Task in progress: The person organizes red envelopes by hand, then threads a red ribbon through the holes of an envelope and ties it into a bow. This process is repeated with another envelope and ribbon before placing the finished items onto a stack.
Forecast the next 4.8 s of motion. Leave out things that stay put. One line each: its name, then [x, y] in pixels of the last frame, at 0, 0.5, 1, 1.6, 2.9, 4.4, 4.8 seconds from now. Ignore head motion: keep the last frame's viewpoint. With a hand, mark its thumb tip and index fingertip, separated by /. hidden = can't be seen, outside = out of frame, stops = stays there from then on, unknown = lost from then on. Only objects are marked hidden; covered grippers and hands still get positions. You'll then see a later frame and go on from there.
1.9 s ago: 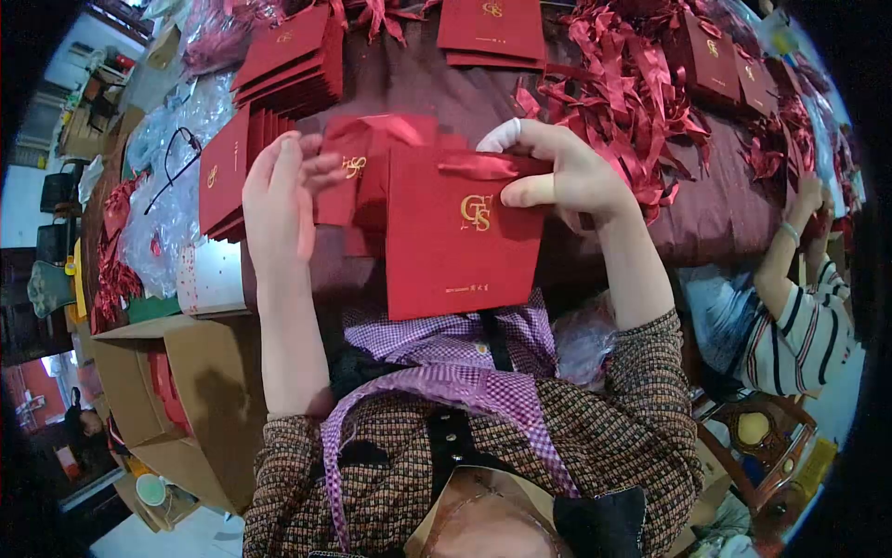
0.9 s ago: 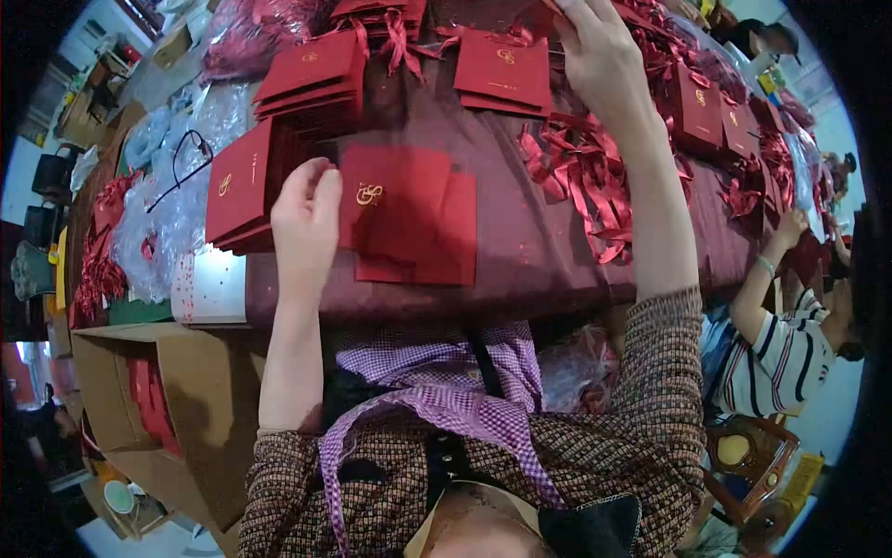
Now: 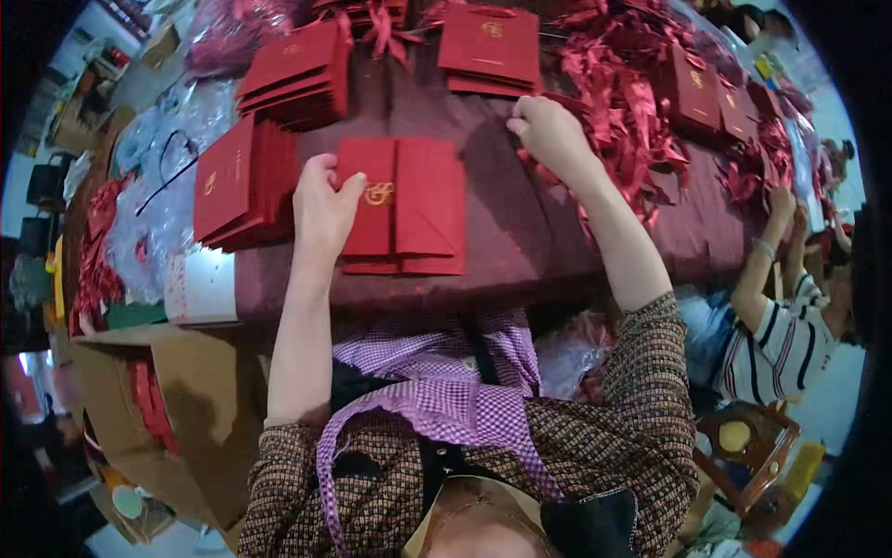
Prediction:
red paper gift bag with gold logo: [396, 197] [393, 212] [397, 222] [400, 232] [394, 243] [412, 247] [414, 258]
red satin ribbon: [537, 160] [522, 155] [516, 175] [511, 180] [514, 196] stops
left hand: [357, 176]/[332, 160] [362, 189]/[349, 173] [360, 196]/[358, 181] [366, 205]/[361, 187] [357, 217]/[360, 199] [370, 219]/[371, 199] [369, 231]/[372, 216]
right hand: [512, 121]/[523, 117] [414, 177]/[409, 160] [393, 188]/[395, 179] [379, 197]/[394, 191] [393, 205]/[396, 199] [395, 204]/[400, 201] [405, 209]/[405, 205]

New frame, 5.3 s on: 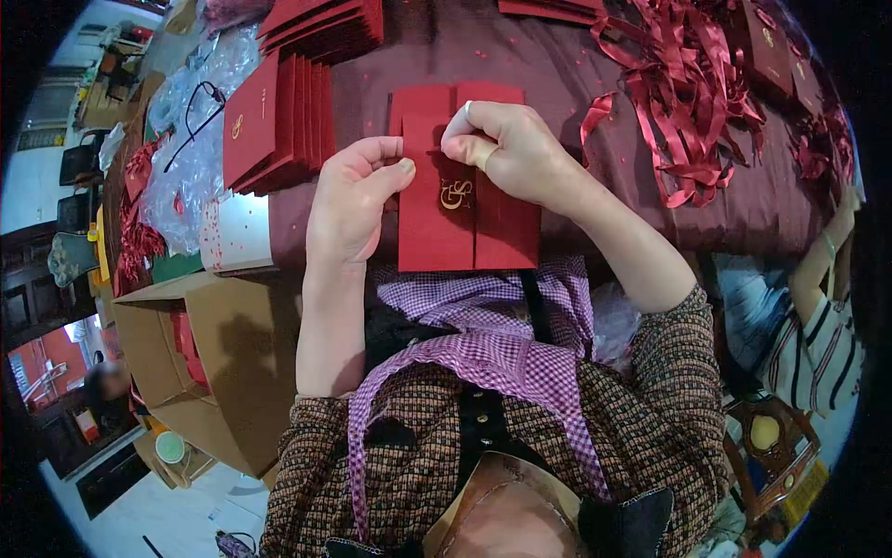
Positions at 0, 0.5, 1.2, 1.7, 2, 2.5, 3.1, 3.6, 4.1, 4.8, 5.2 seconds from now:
red paper gift bag with gold logo: [467, 194] [469, 194] [477, 194] [476, 192] [479, 197] [464, 201] [468, 205] [477, 204] [484, 204] [471, 219] [480, 203]
red satin ribbon: [588, 130] [588, 132] [583, 132] [586, 133] [586, 136] [587, 134] [583, 135] [582, 134] [584, 126] [481, 167] [445, 129]
left hand: [409, 163]/[415, 142] [414, 162]/[415, 138] [419, 162]/[419, 147] [418, 159]/[418, 142] [420, 163]/[422, 141] [407, 164]/[409, 148] [409, 169]/[414, 150] [415, 168]/[418, 150] [422, 169]/[431, 147] [382, 139]/[394, 137] [306, 135]/[320, 129]
right hand: [454, 145]/[454, 140] [446, 148]/[451, 142] [441, 149]/[453, 148] [450, 148]/[463, 143] [440, 164]/[461, 155] [461, 151]/[462, 147] [444, 164]/[452, 157] [436, 168]/[453, 158] [456, 155]/[461, 152] [460, 134]/[448, 123] [482, 114]/[474, 108]

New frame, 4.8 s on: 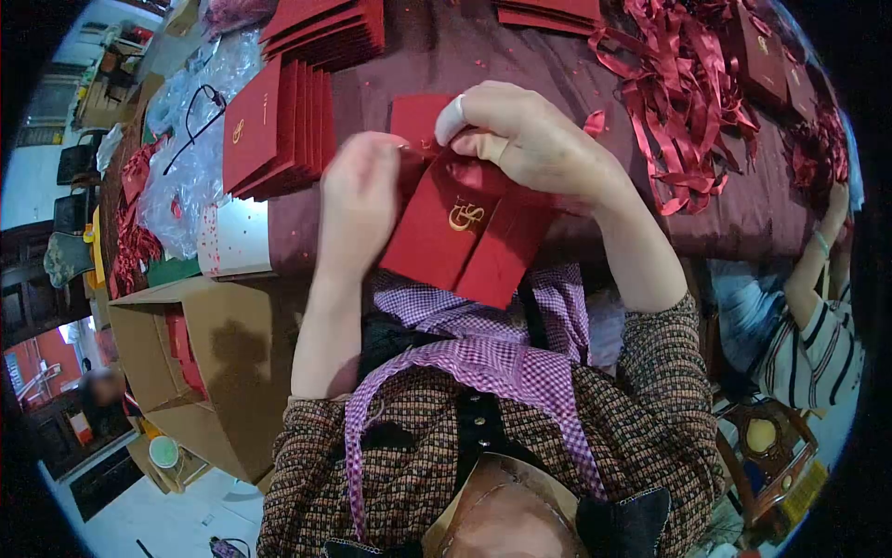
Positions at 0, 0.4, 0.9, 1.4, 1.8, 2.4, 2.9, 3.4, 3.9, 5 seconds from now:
red paper gift bag with gold logo: [471, 226] [479, 210] [475, 205] [438, 181] [446, 184] [453, 157] [467, 163] [464, 156] [471, 160] [481, 157]
red satin ribbon: [481, 176] [446, 138] [468, 137] [457, 107] [467, 105] [463, 93] [475, 97] [440, 108] [452, 110] [460, 109]
left hand: [384, 146]/[395, 145] [309, 141]/[322, 135] [361, 171]/[353, 149] [374, 158]/[370, 164] [378, 157]/[374, 167] [381, 155]/[380, 154] [397, 160]/[398, 156] [403, 169]/[403, 147] [418, 193]/[415, 154] [430, 194]/[431, 173]
right hand: [461, 143]/[449, 131] [482, 123]/[475, 117] [489, 114]/[481, 113] [500, 121]/[494, 98] [521, 90]/[518, 88] [538, 59]/[523, 38] [515, 68]/[531, 67] [465, 161]/[457, 140] [455, 182]/[463, 169] [458, 199]/[460, 189]

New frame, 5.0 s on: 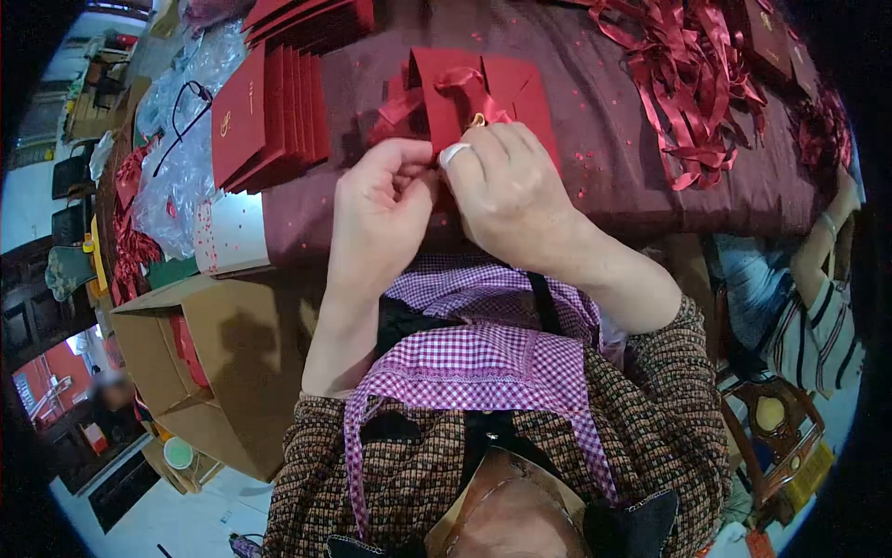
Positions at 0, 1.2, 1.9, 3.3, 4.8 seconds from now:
red paper gift bag with gold logo: [485, 133] [487, 153] [442, 240] [467, 165] [460, 150]
red satin ribbon: [460, 82] [463, 98] [414, 200] [397, 99] [379, 87]
left hand: [431, 175]/[432, 152] [427, 200]/[430, 188] [372, 172]/[380, 182] [311, 197]/[312, 177] [355, 280]/[354, 288]
right hand: [462, 179]/[464, 167] [472, 195]/[483, 178] [456, 230]/[462, 210] [516, 124]/[510, 74] [533, 116]/[530, 84]

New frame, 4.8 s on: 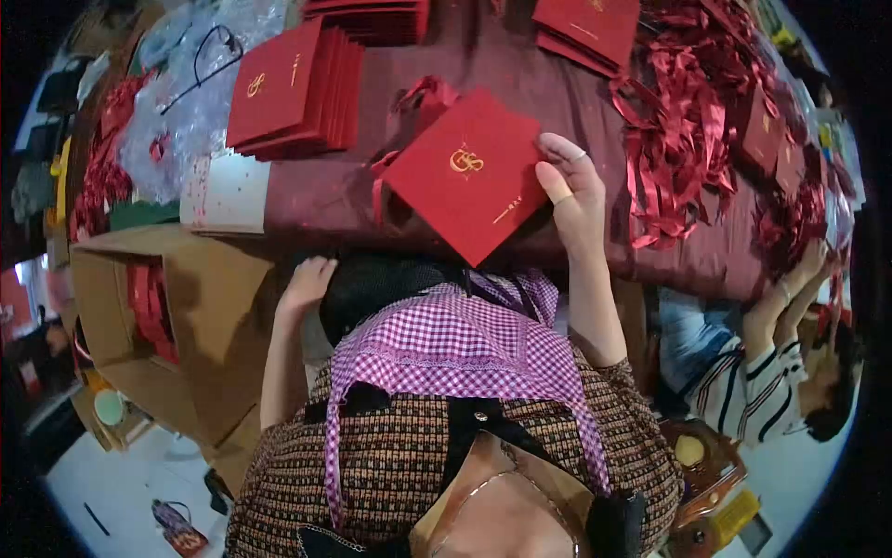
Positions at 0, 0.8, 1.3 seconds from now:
red satin ribbon: hidden [654, 176] [603, 151]
left hand: [332, 263]/[328, 270] [427, 164]/[411, 136] [406, 149]/[396, 150]
right hand: [540, 166]/[545, 138] [634, 185]/[647, 176] [606, 167]/[616, 160]

